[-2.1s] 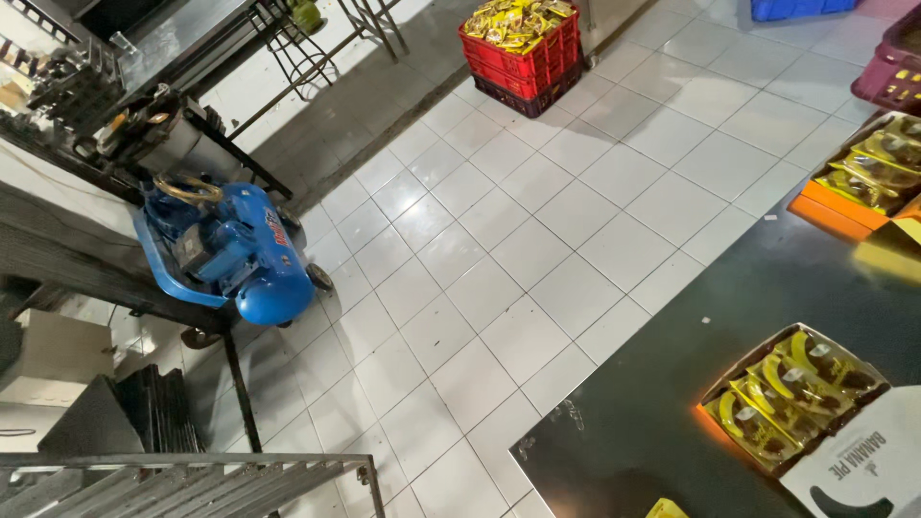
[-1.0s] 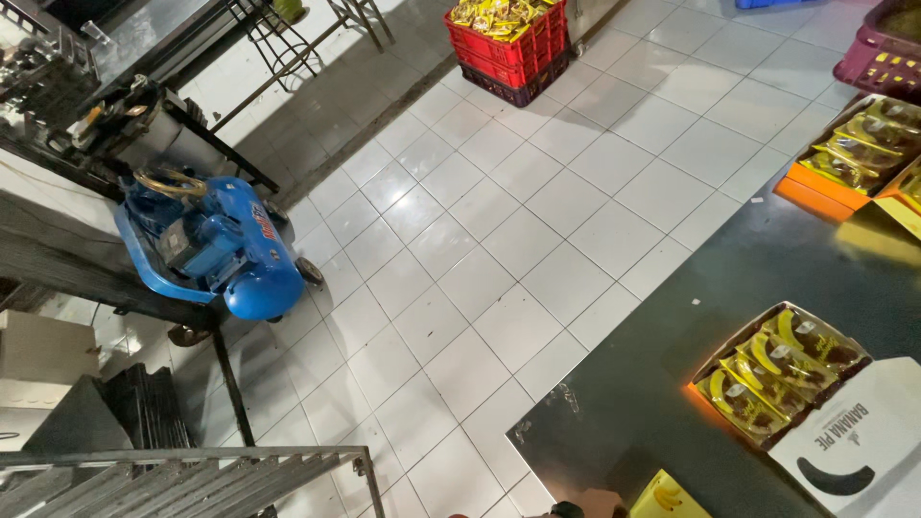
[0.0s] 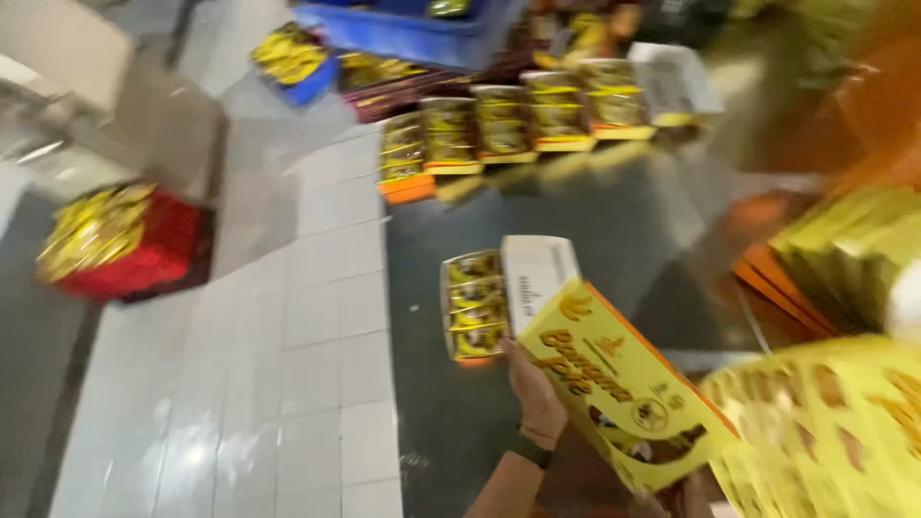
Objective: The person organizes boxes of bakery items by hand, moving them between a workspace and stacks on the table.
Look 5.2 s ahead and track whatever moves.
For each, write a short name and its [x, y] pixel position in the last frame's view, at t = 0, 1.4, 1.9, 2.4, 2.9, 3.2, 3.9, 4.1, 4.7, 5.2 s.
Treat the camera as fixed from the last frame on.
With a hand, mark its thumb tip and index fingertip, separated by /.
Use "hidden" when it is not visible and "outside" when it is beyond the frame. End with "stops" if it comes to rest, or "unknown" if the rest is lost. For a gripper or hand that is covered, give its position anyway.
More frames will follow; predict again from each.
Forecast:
yellow Banana Pie box: [622, 386] outside outside outside outside stops
yellow Banana Pie box: [501, 296] [501, 296] [501, 296] [501, 296] [501, 296] [520, 281] [519, 299] [520, 336] [542, 373] [551, 406]
left hand: [505, 357]/[503, 359] outside outside outside [826, 288]/[819, 283] [508, 327]/[510, 326] [492, 369]/[488, 374] [541, 429]/[541, 434] [450, 355]/[477, 366] [490, 401]/[482, 384]
right hand: [683, 469]/[679, 440] outside outside outside outside unknown

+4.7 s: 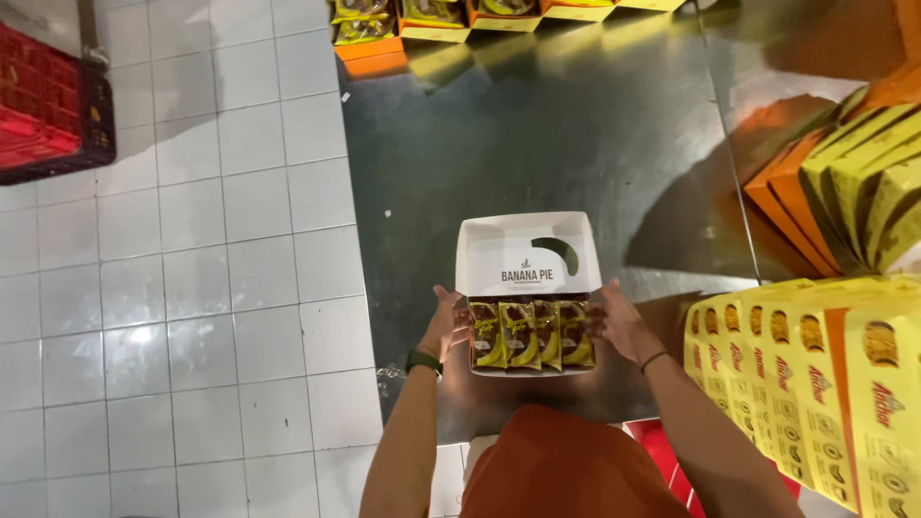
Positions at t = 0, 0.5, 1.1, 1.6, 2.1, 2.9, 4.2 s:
yellow Banana Pie box: [528, 304] [541, 339] [546, 344] [549, 341] [555, 348] outside outside
left hand: [437, 292]/[462, 300] [482, 340]/[470, 321] [504, 376]/[486, 358] [494, 375]/[485, 345] [493, 365]/[519, 377] outside [862, 438]/[841, 450]
right hand: [610, 289]/[593, 297] [595, 332]/[607, 312] [596, 379]/[609, 358] [601, 380]/[615, 350] [614, 379]/[610, 376] outside [875, 494]/outside

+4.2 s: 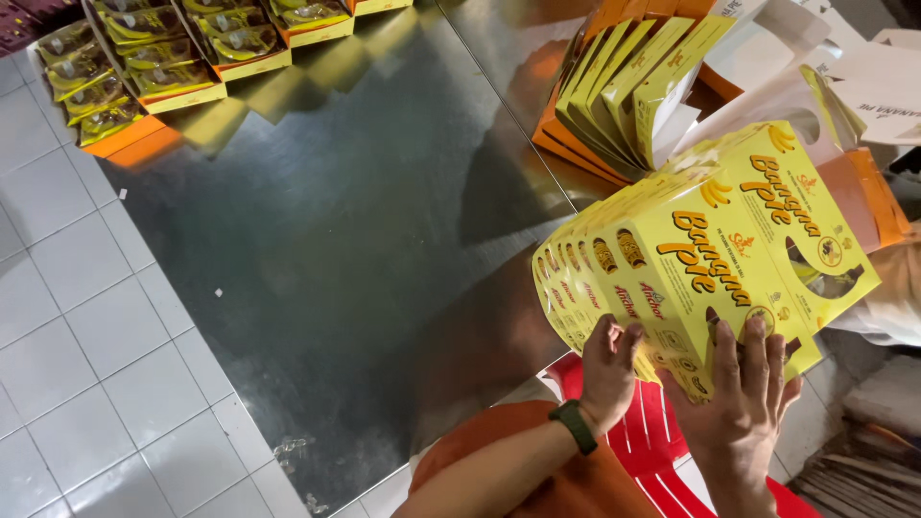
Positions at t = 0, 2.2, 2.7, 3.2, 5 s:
yellow Banana Pie box: [717, 281] hidden hidden hidden [676, 279]
yellow Banana Pie box: [331, 14] [331, 14] outside outside [397, 310]
open box of banana pies: [237, 35] [237, 35] [237, 35] outside [321, 241]
open box of banana pies: [161, 55] [161, 55] [161, 55] outside [255, 190]
open box of banana pies: [161, 37] [161, 37] [161, 37] [152, 33] [195, 137]
open box of banana pies: [89, 86] [89, 86] [89, 86] [84, 63] [144, 89]
left hand: [639, 333]/[635, 348] [397, 297]/[306, 334] unknown
right hand: [663, 375]/[726, 335] [437, 251]/[434, 248] [375, 20]/outside [380, 66]/[372, 54] [506, 303]/[506, 295]

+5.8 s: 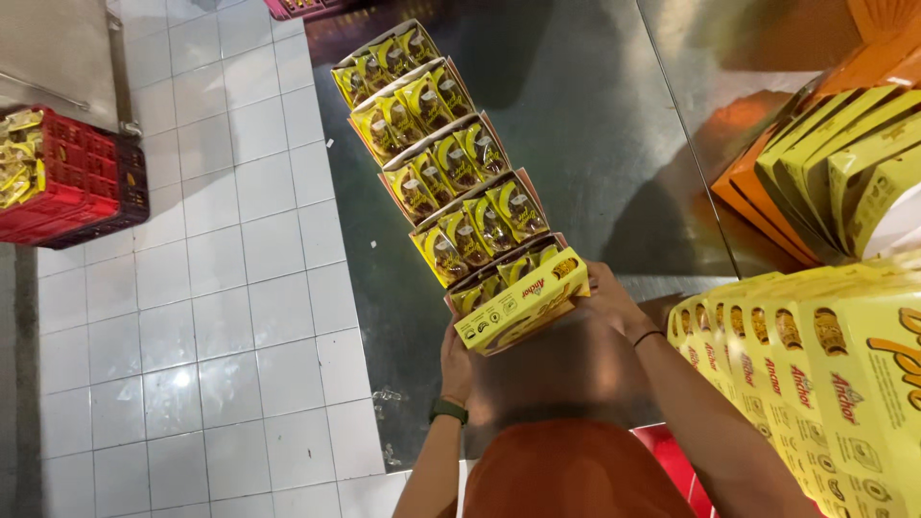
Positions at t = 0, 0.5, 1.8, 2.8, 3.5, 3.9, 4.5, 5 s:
yellow Banana Pie box: [517, 292] [516, 290] [512, 296] [524, 300] [537, 317] [570, 364] [564, 376] [564, 381]
left hand: [463, 336]/[456, 311] [457, 335]/[459, 325] [440, 317]/[472, 314] [452, 284]/[449, 270] [474, 311]/[470, 329] [580, 431]/[548, 393] [595, 448]/[588, 444] [480, 374]/[501, 377]
right hand: [563, 311]/[558, 289] [579, 305]/[570, 288] [574, 308]/[558, 283] [615, 313]/[599, 317] [572, 332]/[597, 303] [611, 376]/[602, 320] [554, 419]/[531, 377] [663, 321]/[624, 329]

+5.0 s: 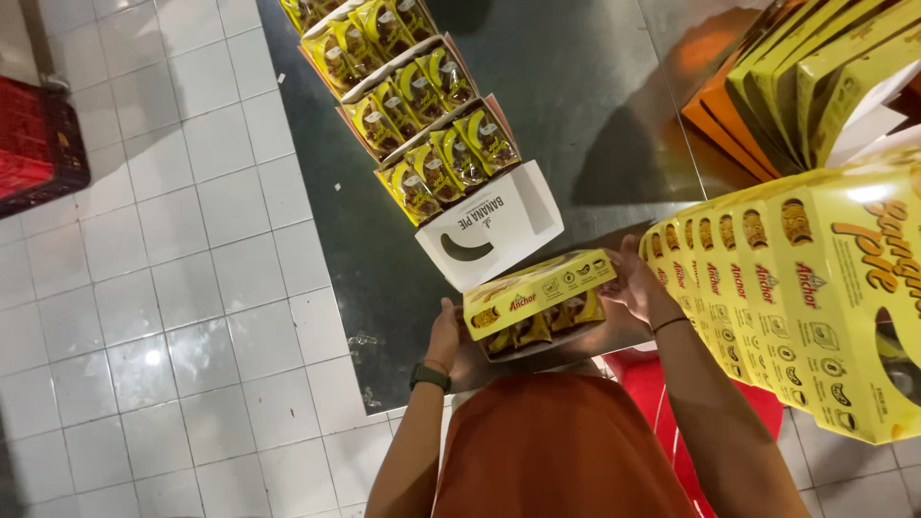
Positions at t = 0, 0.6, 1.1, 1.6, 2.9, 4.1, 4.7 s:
yellow Banana Pie box: [540, 302] [532, 299] [533, 311] [530, 317] [661, 274] outside outside
left hand: [455, 306]/[478, 310] [460, 321]/[460, 287] [478, 333]/[463, 322] [489, 339]/[475, 326] [504, 212]/[530, 196] outside outside
right hand: [636, 240]/[598, 256] [595, 230]/[594, 254] [591, 299]/[596, 292] [590, 323]/[594, 316] [699, 408]/[729, 413] outside outside

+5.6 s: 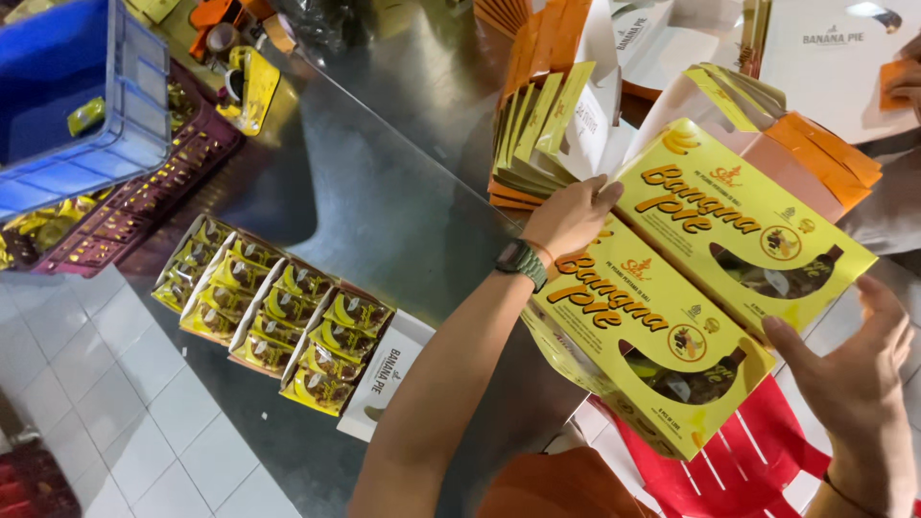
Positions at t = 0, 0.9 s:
left hand: [621, 195]/[611, 190] [292, 415]/[288, 406]
right hand: [773, 335]/[870, 292] [423, 396]/[442, 396]

